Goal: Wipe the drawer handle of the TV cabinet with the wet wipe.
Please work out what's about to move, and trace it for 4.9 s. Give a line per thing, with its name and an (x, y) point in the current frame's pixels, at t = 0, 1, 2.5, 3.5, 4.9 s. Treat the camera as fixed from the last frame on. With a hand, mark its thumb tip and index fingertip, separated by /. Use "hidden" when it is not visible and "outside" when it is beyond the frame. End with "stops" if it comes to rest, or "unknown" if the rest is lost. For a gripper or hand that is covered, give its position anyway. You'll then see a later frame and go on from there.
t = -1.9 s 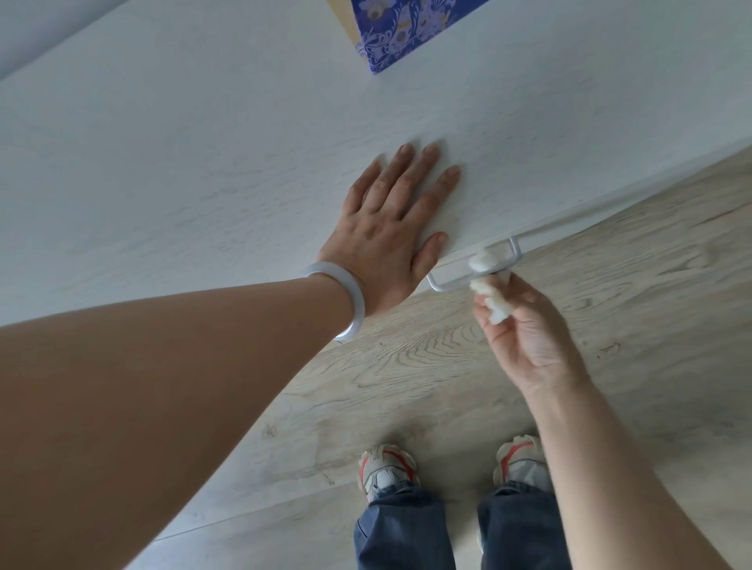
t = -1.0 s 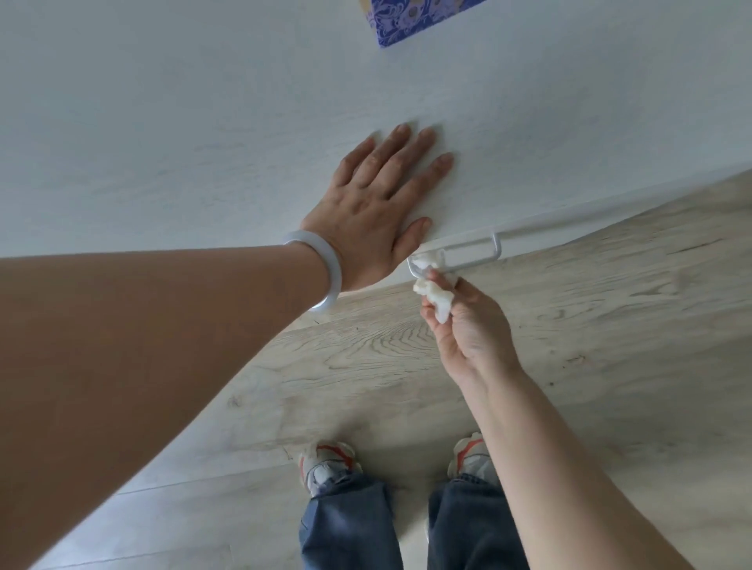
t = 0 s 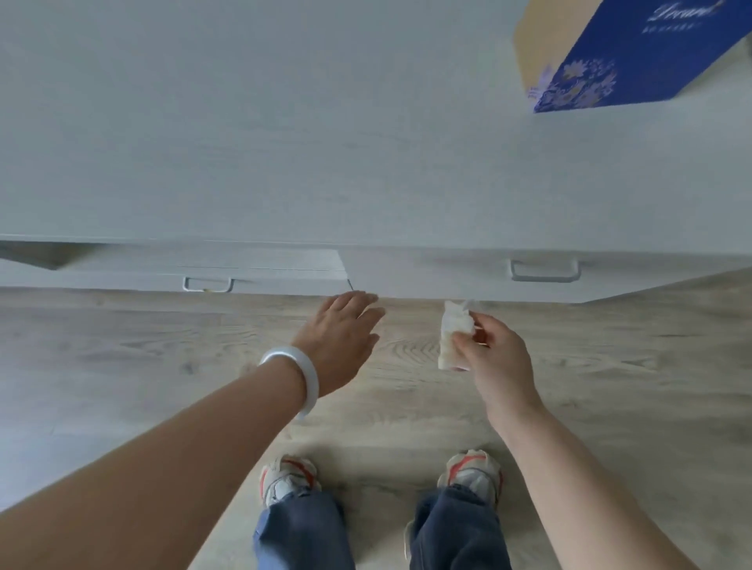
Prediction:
crumpled white wet wipe: (454, 334) (201, 314) (215, 286) (193, 298) (212, 289)
left hand: (372, 337)/(380, 309) (137, 296)/(146, 267) (190, 285)/(214, 264) (187, 274)/(213, 262) (186, 269)/(208, 257)
right hand: (458, 334)/(456, 312) (210, 302)/(205, 303) (218, 287)/(217, 282) (208, 289)/(202, 291) (228, 279)/(215, 278)

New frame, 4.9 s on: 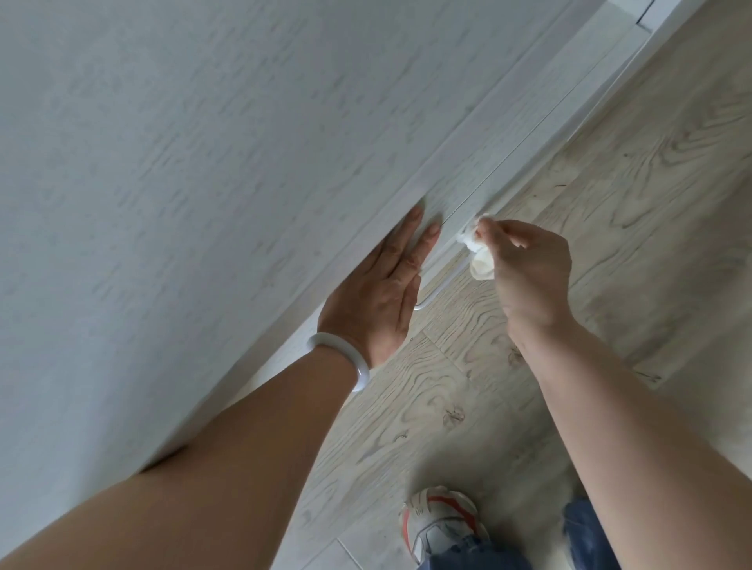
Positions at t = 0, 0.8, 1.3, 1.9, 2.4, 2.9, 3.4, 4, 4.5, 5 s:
crumpled white wet wipe: (478, 249) (466, 300) (419, 337) (444, 315) (425, 320) (425, 319) (443, 317) (419, 344) (440, 318) (434, 330)
right hand: (485, 214)/(471, 227) (463, 268)/(467, 300) (409, 302)/(416, 327) (442, 301)/(443, 292) (423, 328)/(417, 305) (414, 314)/(413, 301) (454, 307)/(450, 295) (417, 308)/(421, 320) (424, 306)/(428, 297) (419, 314)/(422, 296)

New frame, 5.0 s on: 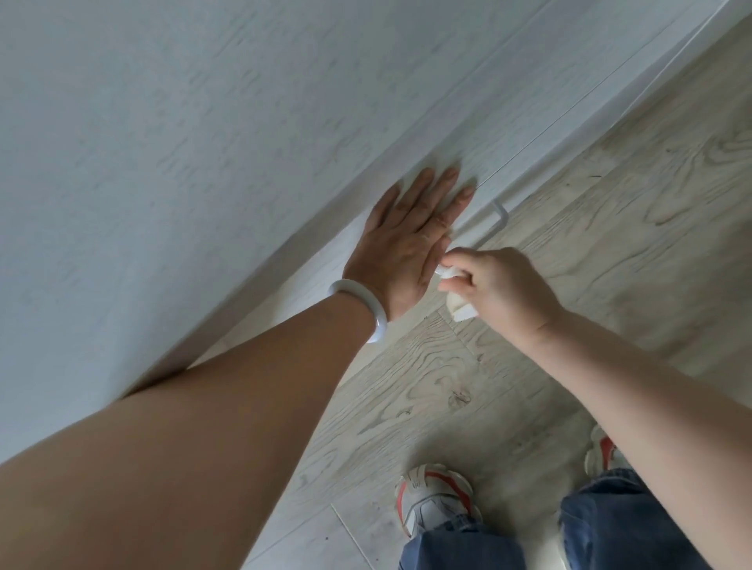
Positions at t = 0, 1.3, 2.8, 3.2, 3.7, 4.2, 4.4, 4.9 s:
crumpled white wet wipe: (457, 297) (480, 280) (489, 242) (495, 233) (503, 224) (472, 254) (500, 232) (446, 278)
left hand: (444, 232)/(462, 183) (408, 234)/(400, 186) (405, 234)/(400, 186) (407, 234)/(400, 186) (407, 233)/(400, 184) (407, 234)/(398, 184) (407, 234)/(399, 185) (407, 235)/(402, 191)
right hand: (443, 279)/(447, 263) (468, 257)/(460, 247) (503, 208)/(489, 231) (509, 196)/(505, 218) (501, 207)/(490, 215) (467, 236)/(464, 258) (510, 206)/(501, 223) (448, 264)/(439, 282)

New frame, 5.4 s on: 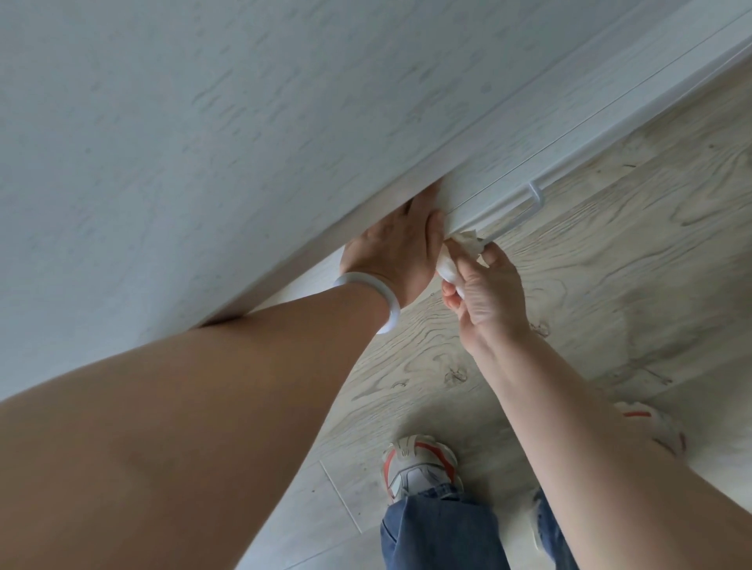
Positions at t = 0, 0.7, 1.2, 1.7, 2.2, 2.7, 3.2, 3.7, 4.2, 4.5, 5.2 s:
crumpled white wet wipe: (456, 259) (478, 249) (527, 211) (520, 214) (507, 225) (516, 217) (526, 211) (531, 220) (487, 242) (525, 221) (531, 227)
left hand: (432, 208)/(432, 159) (434, 208)/(433, 160) (433, 208)/(429, 174) (433, 211)/(428, 171) (435, 208)/(431, 157) (435, 208)/(432, 154) (434, 210)/(433, 157) (434, 209)/(430, 165) (433, 209)/(433, 162) (434, 208)/(433, 161) (434, 208)/(433, 155)
right hand: (443, 239)/(458, 245) (470, 238)/(476, 246) (532, 186)/(533, 199) (535, 195)/(533, 191) (520, 214)/(534, 210) (487, 227)/(485, 254) (480, 228)/(490, 245) (555, 207)/(548, 240) (505, 227)/(502, 215) (536, 205)/(531, 195) (538, 203)/(535, 193)

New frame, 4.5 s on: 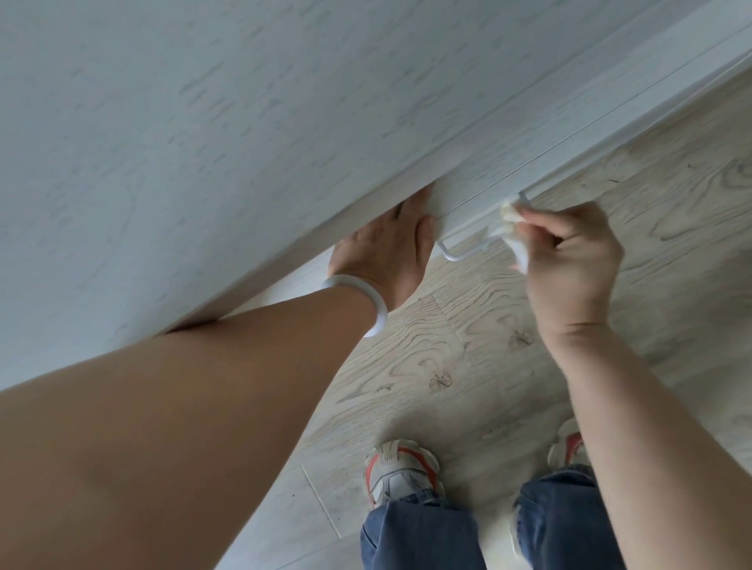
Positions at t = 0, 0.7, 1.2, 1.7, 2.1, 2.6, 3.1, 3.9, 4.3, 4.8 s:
crumpled white wet wipe: (511, 230) (517, 237) (480, 294) (454, 417) outside outside outside outside outside outside
left hand: (423, 214)/(424, 167) (423, 214)/(423, 162) (417, 243)/(413, 187) (351, 403)/(343, 340) outside/(151, 465) outside outside outside outside outside
right hand: (523, 215)/(518, 205) (524, 213)/(522, 203) (484, 263)/(473, 267) (449, 392)/(453, 353) (286, 553)/(285, 496) outside outside outside outside outside

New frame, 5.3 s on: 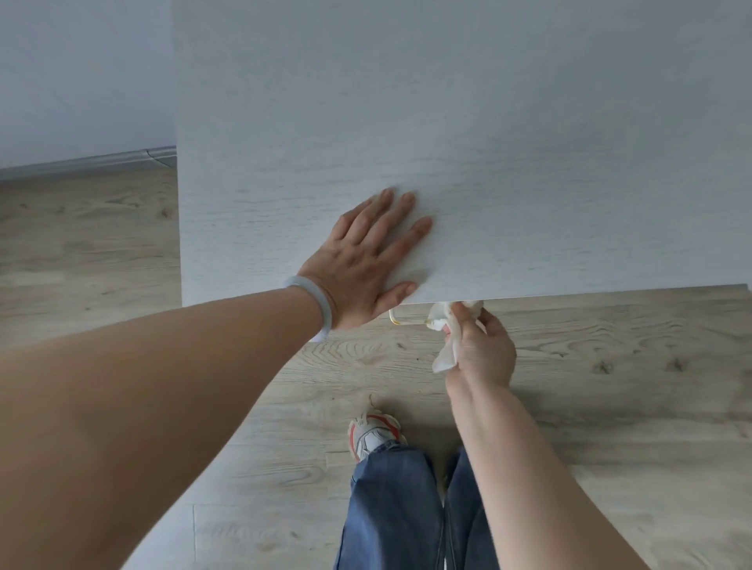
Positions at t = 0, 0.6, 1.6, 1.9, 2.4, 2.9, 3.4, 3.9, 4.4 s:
crumpled white wet wipe: (449, 330) (393, 339) (411, 339) (398, 341) (407, 339) (369, 363) (380, 319) (379, 328) (406, 332)
right hand: (454, 304)/(461, 305) (393, 328)/(388, 342) (420, 326)/(418, 321) (406, 329)/(400, 323) (414, 325)/(412, 327) (381, 353)/(382, 348) (372, 313)/(382, 304) (374, 337)/(380, 320) (408, 327)/(412, 329)

